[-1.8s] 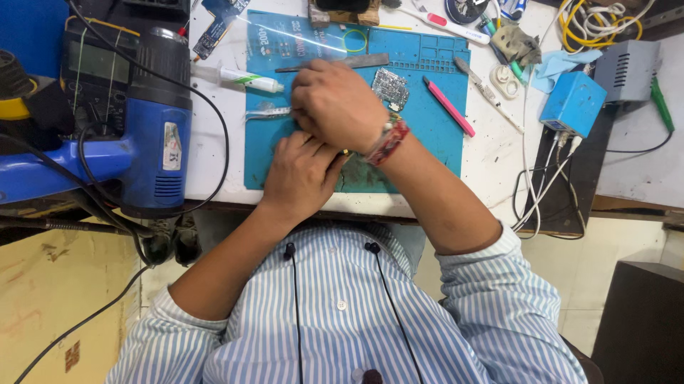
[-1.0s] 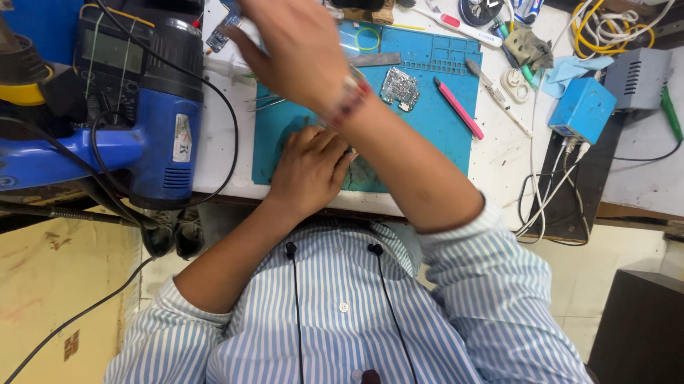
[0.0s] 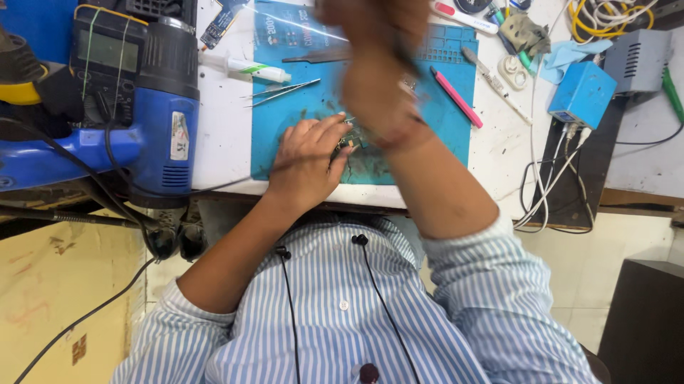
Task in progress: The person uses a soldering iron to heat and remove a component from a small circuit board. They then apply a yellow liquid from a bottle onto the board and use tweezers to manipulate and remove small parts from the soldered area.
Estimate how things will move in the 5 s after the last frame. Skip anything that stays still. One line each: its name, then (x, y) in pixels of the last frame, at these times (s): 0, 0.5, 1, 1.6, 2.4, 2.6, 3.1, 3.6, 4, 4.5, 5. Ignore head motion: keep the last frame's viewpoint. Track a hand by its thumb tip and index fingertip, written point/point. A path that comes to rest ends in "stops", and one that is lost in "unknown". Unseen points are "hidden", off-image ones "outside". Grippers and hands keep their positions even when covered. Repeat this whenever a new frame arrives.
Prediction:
small gold-trimmed circuit board with a long arm: (348, 137) (356, 129) stops
black corded soldering iron: (402, 51) (424, 183) (404, 185) (402, 185) (404, 188) (400, 186) stops
left hand: (347, 153)/(346, 128) (346, 156)/(343, 111) (341, 157)/(347, 114) (342, 157)/(346, 117) (352, 160)/(348, 139) stops
right hand: outside (420, 180)/(423, 170) (390, 175)/(396, 168) (389, 176)/(394, 167) (388, 173)/(394, 165) stops

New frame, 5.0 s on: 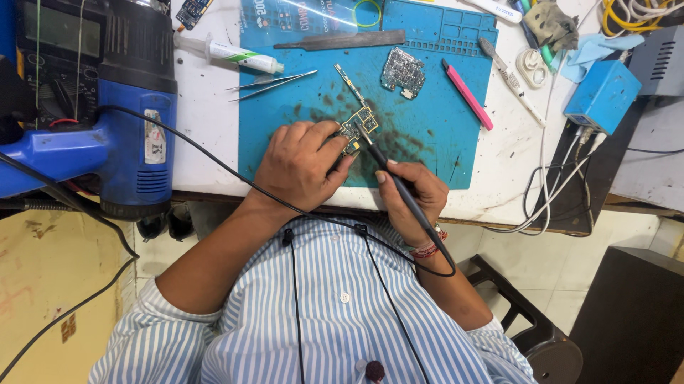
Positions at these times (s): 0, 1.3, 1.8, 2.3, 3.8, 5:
small gold-trimmed circuit board with a long arm: (358, 126) (358, 126) (358, 126) (358, 125) (359, 126) (364, 139)
left hand: (348, 161)/(343, 139) (348, 161)/(343, 138) (349, 161)/(343, 139) (348, 160)/(343, 139) (349, 161)/(342, 137) (333, 154)/(336, 137)

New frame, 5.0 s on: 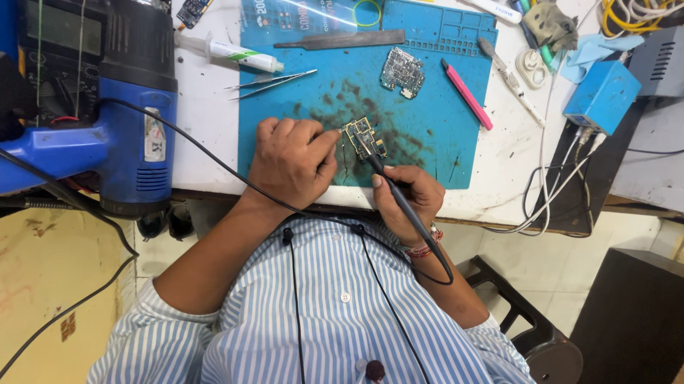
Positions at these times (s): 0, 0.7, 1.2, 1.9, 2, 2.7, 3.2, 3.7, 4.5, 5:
black corded soldering iron: (394, 192) (389, 190) (389, 192) (390, 195) (389, 195) (390, 195) (391, 195) (414, 192) (403, 192) (404, 192)
left hand: (332, 153)/(335, 136) (332, 153)/(337, 136) (332, 152)/(337, 136) (332, 153)/(336, 137) (332, 153)/(336, 136) (331, 153)/(337, 137) (332, 154)/(337, 136) (357, 172)/(337, 122) stops
right hand: (380, 176)/(389, 170) (374, 175)/(384, 170) (374, 175)/(383, 170) (375, 178)/(385, 173) (374, 179)/(384, 174) (374, 180)/(385, 176) (375, 180)/(385, 175) (390, 168)/(398, 160) (377, 170)/(385, 163) (378, 170)/(384, 164)

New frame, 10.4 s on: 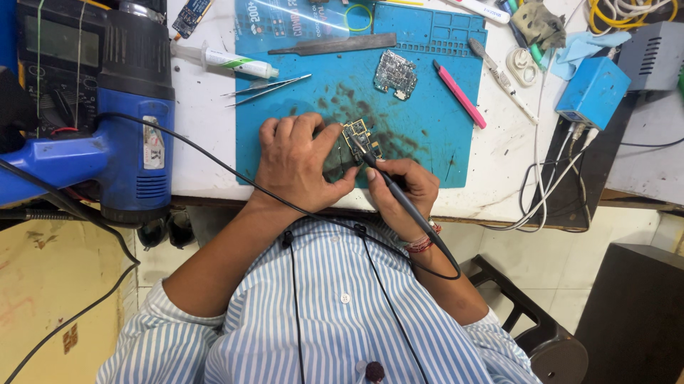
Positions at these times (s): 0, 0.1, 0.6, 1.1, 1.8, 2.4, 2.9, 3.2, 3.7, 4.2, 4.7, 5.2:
small gold-trimmed circuit board with a long arm: (360, 141) (360, 141) (360, 141) (354, 129) (351, 128) stops
black corded soldering iron: (397, 193) (397, 193) (398, 195) (418, 188) (396, 195) (387, 200) (386, 198) (384, 201) (384, 200) (387, 204) stops
left hand: (351, 174)/(336, 127) (351, 174)/(336, 127) (352, 174)/(336, 127) (348, 164)/(326, 123) (338, 159)/(332, 108) stops
right hand: (372, 170)/(379, 164) (373, 170)/(380, 164) (374, 171)/(380, 166) (402, 166)/(411, 158) (376, 174)/(386, 167) (368, 175)/(377, 171) (366, 174)/(376, 170) (365, 175)/(375, 172) (364, 176)/(374, 173) (367, 178)/(377, 174) stops

